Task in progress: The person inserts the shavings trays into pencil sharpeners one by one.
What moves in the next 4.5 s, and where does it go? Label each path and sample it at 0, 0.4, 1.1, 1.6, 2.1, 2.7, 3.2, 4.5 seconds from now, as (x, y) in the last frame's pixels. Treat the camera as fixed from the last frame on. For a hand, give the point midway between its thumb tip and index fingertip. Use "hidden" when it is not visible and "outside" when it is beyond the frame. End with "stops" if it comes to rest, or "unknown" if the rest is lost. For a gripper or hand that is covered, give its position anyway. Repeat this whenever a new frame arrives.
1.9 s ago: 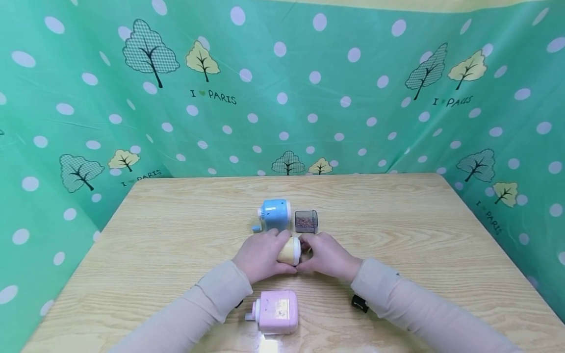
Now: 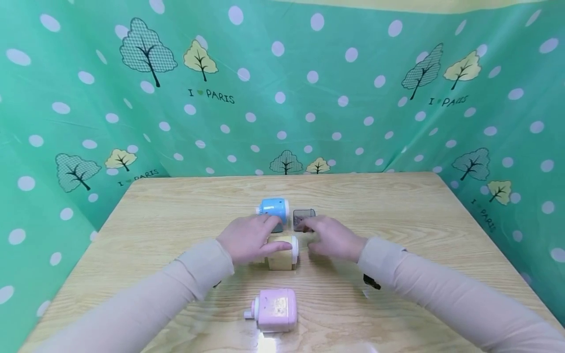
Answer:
left hand: (282, 238) (278, 228) (280, 213) (286, 210) (286, 208) (283, 214) stops
right hand: (300, 238) (302, 229) (307, 220) (307, 220) (306, 221) (306, 221) (305, 221) (296, 219)

